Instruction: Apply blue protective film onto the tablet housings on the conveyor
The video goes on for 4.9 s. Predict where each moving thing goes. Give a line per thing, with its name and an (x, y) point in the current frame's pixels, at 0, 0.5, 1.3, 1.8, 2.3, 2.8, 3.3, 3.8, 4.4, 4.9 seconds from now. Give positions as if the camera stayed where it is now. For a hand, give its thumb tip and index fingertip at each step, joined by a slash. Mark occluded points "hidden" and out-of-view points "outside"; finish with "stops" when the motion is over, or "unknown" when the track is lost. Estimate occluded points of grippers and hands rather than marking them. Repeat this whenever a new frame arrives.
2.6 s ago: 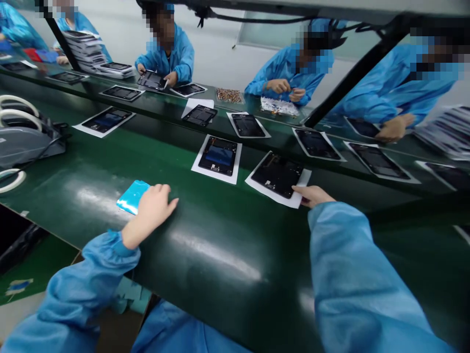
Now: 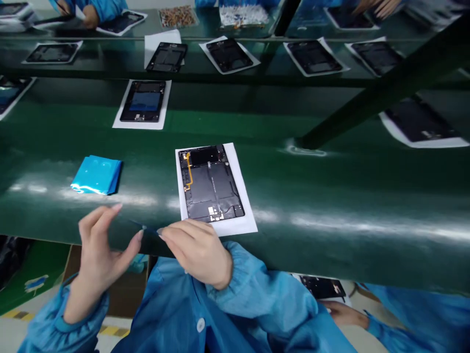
blue protective film: (148, 230) (208, 188) (216, 189) stops
left hand: (135, 230)/(126, 205) (186, 176)/(188, 173) (189, 198)/(189, 200) stops
right hand: (163, 237)/(153, 240) (227, 182)/(230, 186) (227, 191)/(238, 195) (225, 189)/(237, 195) (224, 190)/(237, 195) (221, 188)/(237, 197) (221, 190)/(235, 196) stops

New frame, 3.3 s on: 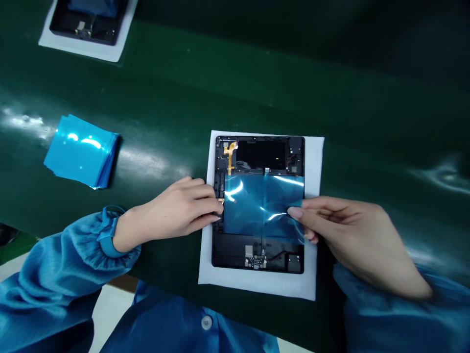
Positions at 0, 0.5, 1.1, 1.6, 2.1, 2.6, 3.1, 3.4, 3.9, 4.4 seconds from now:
blue protective film: (264, 207) (264, 206) (264, 206) (262, 205) (258, 200) (256, 203) (259, 203) (259, 203) (254, 200) (256, 199)
left hand: (217, 213)/(218, 214) (216, 212)/(217, 214) (216, 213)/(217, 213) (214, 212)/(217, 213) (245, 200)/(267, 199) (215, 199)/(225, 163) (216, 213)/(232, 163) (216, 213)/(234, 163) (222, 192)/(230, 158) (246, 127)/(244, 127)
right hand: (282, 213)/(292, 214) (281, 214)/(289, 216) (282, 213)/(289, 214) (281, 212)/(288, 212) (316, 191)/(315, 193) (237, 225)/(227, 190) (247, 239)/(236, 206) (268, 243)/(252, 210) (288, 229)/(275, 199) (319, 223)/(317, 209)

